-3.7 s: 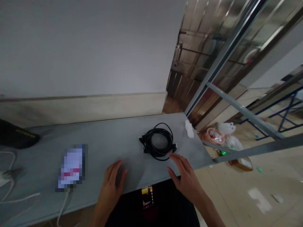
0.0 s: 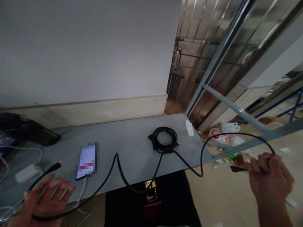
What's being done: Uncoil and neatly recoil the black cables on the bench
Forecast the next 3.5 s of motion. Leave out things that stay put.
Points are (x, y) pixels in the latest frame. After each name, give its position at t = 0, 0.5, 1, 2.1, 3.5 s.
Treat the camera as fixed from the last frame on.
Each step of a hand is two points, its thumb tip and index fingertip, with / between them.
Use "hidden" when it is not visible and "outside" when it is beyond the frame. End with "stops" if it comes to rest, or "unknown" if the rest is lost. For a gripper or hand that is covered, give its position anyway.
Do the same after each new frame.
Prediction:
black cable: (142, 189) (155, 177) (140, 163) (125, 165) (126, 151)
right hand: (271, 153)/(263, 161) (222, 157)/(211, 163) (148, 179)/(142, 178) (141, 179)/(135, 181) (171, 154)/(168, 148)

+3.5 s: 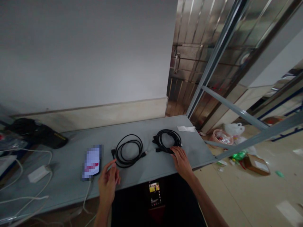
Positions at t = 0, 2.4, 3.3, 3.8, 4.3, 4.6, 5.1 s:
black cable: (168, 141) (165, 176) (151, 185) (151, 175) (146, 175) (136, 162) (129, 153)
left hand: (117, 166)/(117, 161) (81, 187)/(88, 175) (142, 170)/(153, 167) (147, 171)/(154, 181) (138, 178)/(133, 204) (129, 166)/(128, 177) (121, 161)/(116, 152)
right hand: (172, 155)/(169, 149) (236, 165)/(230, 163) (165, 197)/(156, 196) (159, 210)/(154, 191) (137, 210)/(135, 209) (143, 179)/(139, 179) (143, 161)/(138, 154)

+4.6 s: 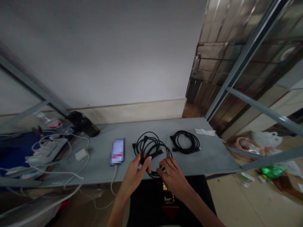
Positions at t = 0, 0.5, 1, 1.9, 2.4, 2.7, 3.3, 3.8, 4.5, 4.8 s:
black cable: (155, 156) (148, 148) stops
black cable: hidden hidden (186, 141) (186, 142) (208, 141) (213, 157) (197, 164) (192, 165) (191, 163) (184, 165)
left hand: (151, 157)/(149, 167) (141, 153)/(137, 145) (150, 161)/(152, 154) (150, 160)/(151, 155) (150, 160)/(151, 155) (149, 161)/(150, 155) (194, 193)/(201, 180) (164, 181)/(171, 177) (101, 171)/(106, 166) (144, 170)/(146, 163)
right hand: (160, 172)/(157, 172) (160, 157)/(156, 149) (182, 153)/(183, 148) (184, 151)/(184, 150) (214, 148)/(209, 155) (223, 165)/(218, 177) (214, 173)/(208, 183) (215, 170)/(202, 172) (287, 177)/(273, 177) (220, 173)/(207, 169)

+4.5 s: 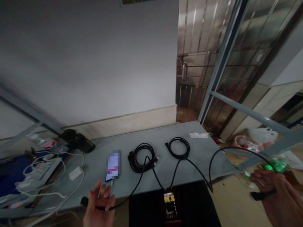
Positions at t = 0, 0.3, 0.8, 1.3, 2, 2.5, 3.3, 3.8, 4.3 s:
black cable: (182, 170) (179, 173) (158, 191) (158, 190) (165, 188) (164, 188) (147, 168) (141, 157) (140, 155)
left hand: (94, 189)/(100, 183) (139, 183)/(141, 176) (149, 182)/(157, 180) (146, 188)/(157, 197) (154, 198)/(160, 190) (146, 188)/(152, 190) (136, 167)/(137, 167) (134, 163)/(125, 158) (146, 170)/(145, 164)
right hand: (274, 174)/(263, 176) (212, 177)/(202, 175) (163, 218)/(161, 217) outside/(159, 224) (163, 224)/(164, 215) (166, 214)/(167, 208) (156, 179)/(154, 177) (160, 160)/(151, 154) (160, 159)/(156, 151)

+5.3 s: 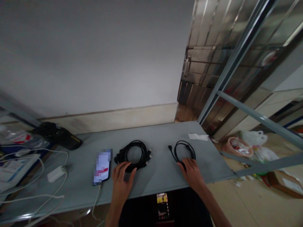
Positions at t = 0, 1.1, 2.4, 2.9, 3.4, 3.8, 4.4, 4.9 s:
black cable: (184, 153) (167, 183) (183, 178) (178, 189) (162, 200) (155, 201) (163, 206) (136, 164)
left hand: (135, 169)/(131, 164) (170, 200)/(168, 188) (69, 203)/(87, 186) (140, 195)/(147, 185) (151, 192)/(159, 185) (131, 198)/(138, 219) (147, 204)/(154, 202) (127, 157)/(128, 162)
right hand: (179, 163)/(181, 166) (176, 210)/(172, 191) unknown

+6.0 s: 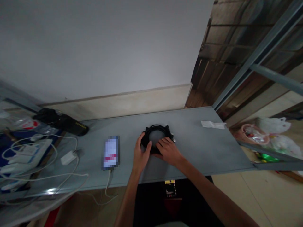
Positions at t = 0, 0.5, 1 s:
black cable: (157, 139) (179, 138) (181, 138)
left hand: (149, 142)/(145, 134) (133, 157)/(132, 152) (133, 157)/(131, 153)
right hand: (153, 155)/(157, 147) (176, 154)/(181, 146) (184, 191)/(182, 197)

